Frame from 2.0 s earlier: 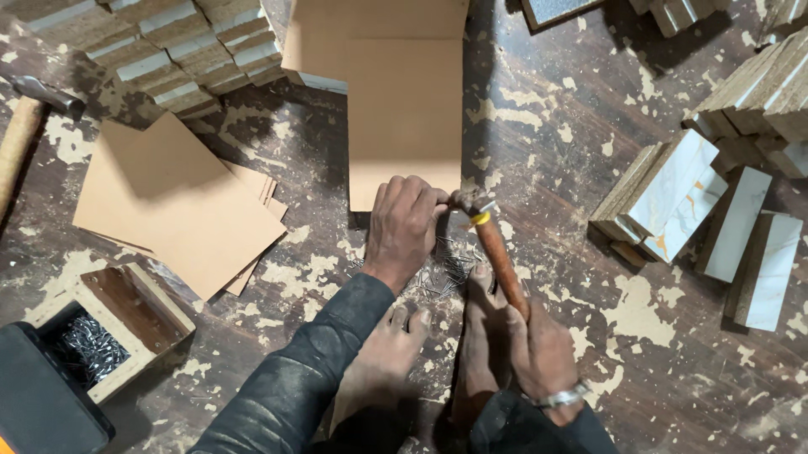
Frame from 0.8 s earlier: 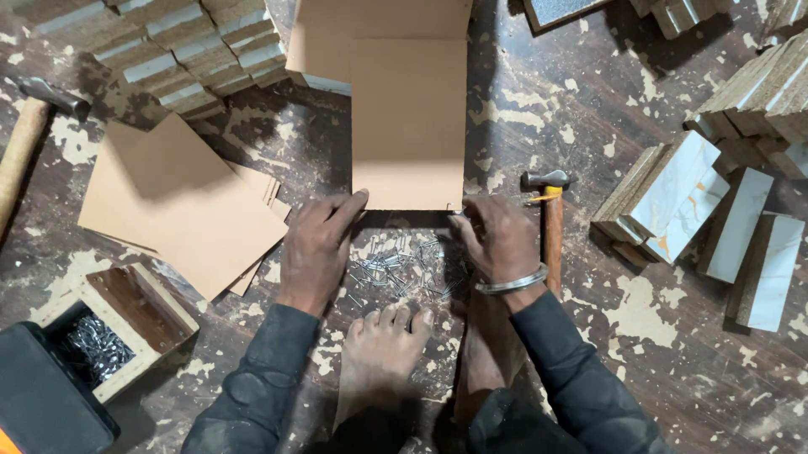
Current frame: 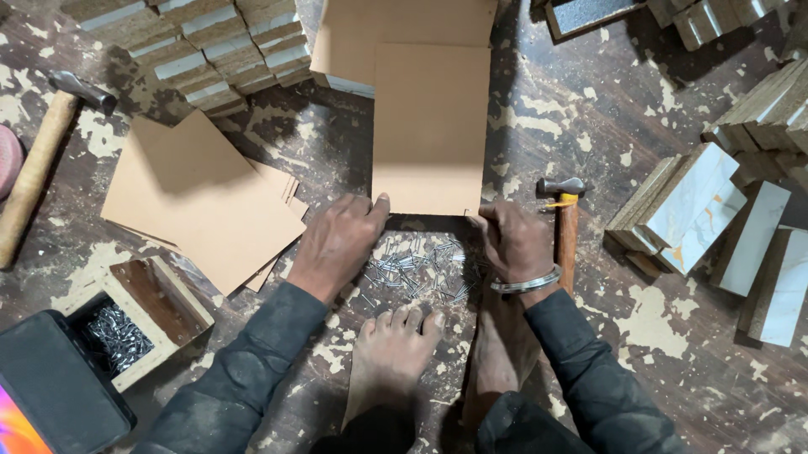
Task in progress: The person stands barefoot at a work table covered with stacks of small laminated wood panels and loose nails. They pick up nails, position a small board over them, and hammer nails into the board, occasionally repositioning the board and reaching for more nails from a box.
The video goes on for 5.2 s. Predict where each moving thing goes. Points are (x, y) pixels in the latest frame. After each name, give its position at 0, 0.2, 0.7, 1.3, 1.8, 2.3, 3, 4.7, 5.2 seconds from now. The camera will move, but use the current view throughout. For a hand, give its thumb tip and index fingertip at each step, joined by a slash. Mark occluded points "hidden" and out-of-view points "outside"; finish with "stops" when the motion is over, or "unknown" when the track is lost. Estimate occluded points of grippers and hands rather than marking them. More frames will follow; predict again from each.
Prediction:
hammer with reddish handle and yellow band: (567, 246) (567, 246) (560, 258) (560, 251) (534, 280) (504, 258) (519, 268) (541, 277) (534, 246)
marble-laminated wood block: (427, 223) (424, 222) (425, 222) (425, 221) (429, 220) (422, 221) (428, 222) (404, 230) (404, 230)
left hand: (361, 217)/(377, 196) (356, 220)/(376, 197) (350, 223)/(374, 195) (351, 216)/(373, 194) (357, 217)/(375, 197) (361, 213)/(376, 195) (364, 215)/(377, 197) (405, 229)/(404, 220) (410, 221)/(415, 203)
right hand: (477, 217)/(487, 213) (476, 225)/(486, 213) (555, 326)/(567, 314) (554, 285)/(538, 291) (528, 321)/(534, 311) (523, 311)/(525, 304) (532, 319)/(541, 300) (535, 322)/(532, 322) (521, 297)/(529, 286)

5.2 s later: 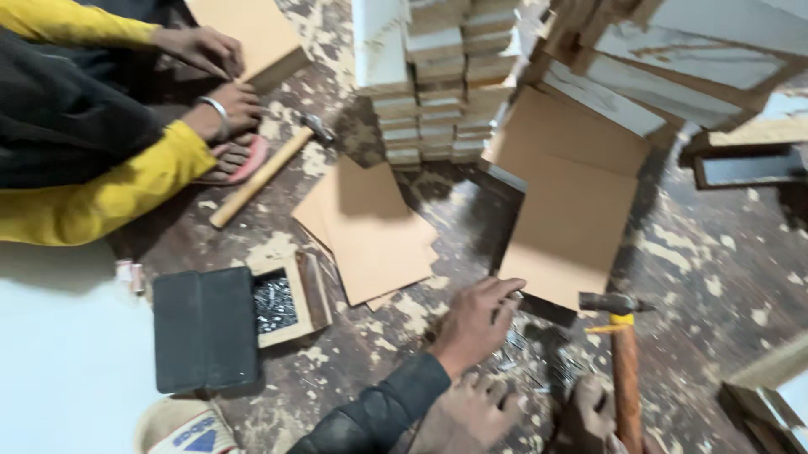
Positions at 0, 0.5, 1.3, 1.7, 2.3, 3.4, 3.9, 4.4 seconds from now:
hammer with reddish handle and yellow band: (625, 376) (608, 375) (576, 375) (572, 376) (575, 365) (575, 347) (587, 389) (558, 341)
thin tan board: (568, 232) (568, 232) (568, 232) (568, 232) (569, 228) (567, 223) (575, 205) (575, 205)
marble-laminated wood block: (547, 309) (547, 309) (547, 309) (547, 309) (521, 290) (528, 293) hidden hidden
left hand: (512, 301)/(522, 286) (521, 312)/(530, 303) (500, 287)/(505, 278) (502, 286)/(505, 277) (495, 291)/(504, 271) (496, 285)/(505, 268) (496, 284)/(496, 244) (483, 299)/(477, 256)

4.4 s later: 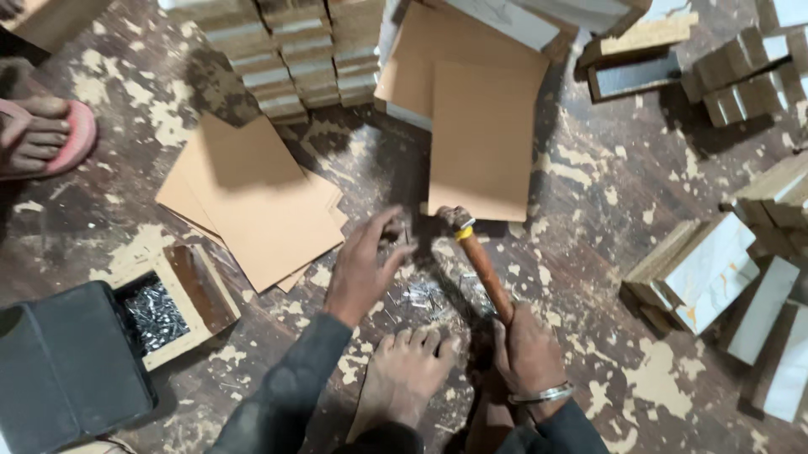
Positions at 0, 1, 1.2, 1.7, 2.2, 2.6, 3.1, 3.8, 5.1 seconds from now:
hammer with reddish handle and yellow band: (485, 272) (499, 263) (500, 263) (501, 262) (502, 260) (574, 298) (591, 297) (702, 322) (702, 322)
thin tan board: (482, 141) (482, 141) (482, 141) (482, 141) (482, 141) (482, 141) (500, 128) (587, 356) (553, 234)
marble-laminated wood block: hidden hidden hidden hidden hidden (473, 211) (464, 262) (448, 355) hidden
left hand: (408, 249)/(393, 206) (159, 324)/(68, 334) (168, 320)/(82, 328) (176, 310)/(89, 320) (332, 310)/(293, 284) (409, 260)/(390, 218) (432, 205)/(420, 188) (479, 279)/(482, 279) (411, 283)/(408, 248)
right hand: (497, 325)/(514, 314) (509, 296)/(529, 290) (512, 291)/(531, 285) (516, 280)/(534, 270) (517, 281)/(535, 267) (544, 330)/(540, 331) (561, 340)/(584, 323) (600, 309)/(620, 268) (547, 293)/(536, 290)

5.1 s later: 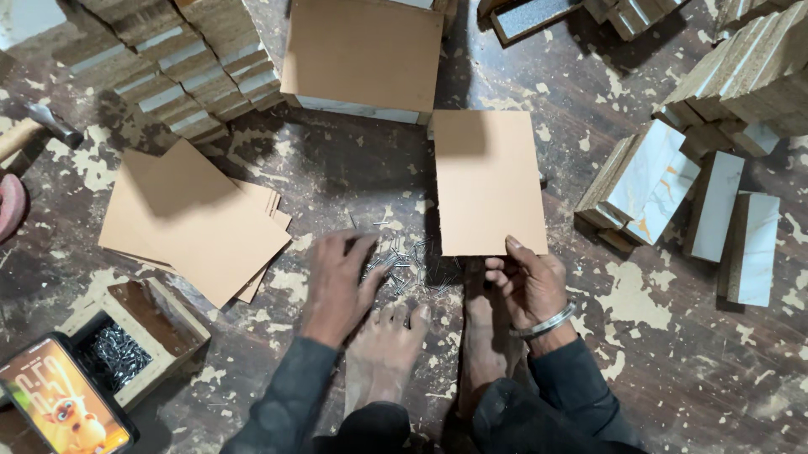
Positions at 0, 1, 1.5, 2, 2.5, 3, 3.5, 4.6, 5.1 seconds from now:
thin tan board: (489, 183) (487, 180) (494, 174) (485, 162) (478, 158) stops
marble-laminated wood block: (644, 169) (644, 169) (649, 169) (512, 258) (471, 236) (475, 233) (481, 236) (488, 233) (498, 230)
left hand: (381, 267)/(369, 234) (427, 219)/(435, 218) (428, 213)/(432, 203) (422, 186)/(431, 175) (416, 194)/(419, 190) (422, 226)/(416, 198) (417, 223)/(416, 202) (391, 230)/(401, 222) (411, 251)/(398, 234)
right hand: (515, 244)/(506, 244) (535, 251)/(525, 255) (609, 204)/(655, 190) (528, 267)/(524, 255) (508, 237)/(507, 232) (503, 236)/(508, 220) (500, 245)/(512, 237) (502, 242)/(515, 241) (526, 259)/(547, 257)

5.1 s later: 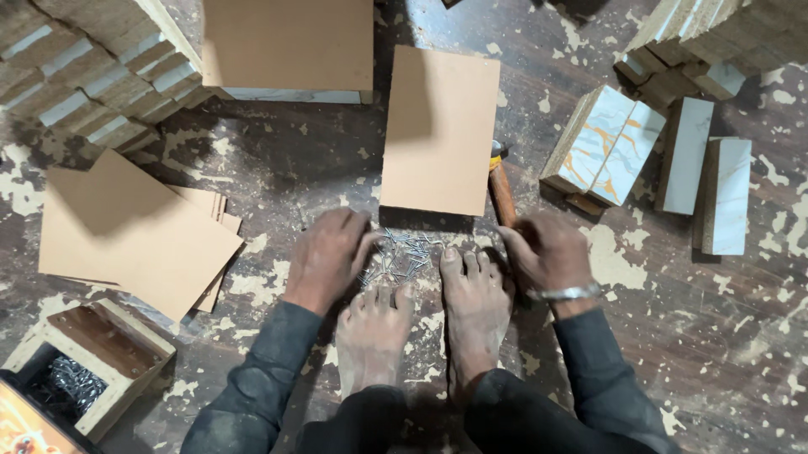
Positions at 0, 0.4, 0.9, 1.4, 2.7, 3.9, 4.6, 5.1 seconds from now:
hammer with reddish handle and yellow band: (505, 208) (508, 222) (534, 261) (556, 276) (538, 271) (543, 213) stops
left hand: (380, 237)/(365, 220) (369, 247)/(378, 231) (379, 242)/(377, 238) (456, 225)/(466, 211) (450, 216)/(461, 204) (365, 224)/(391, 192) stops
right hand: (500, 231)/(522, 226) (512, 262)/(532, 249) (534, 304)/(521, 295) (538, 335)/(534, 332) (541, 322)/(531, 336) (478, 221)/(489, 219) (500, 218)/(498, 210) (509, 249)/(535, 239)

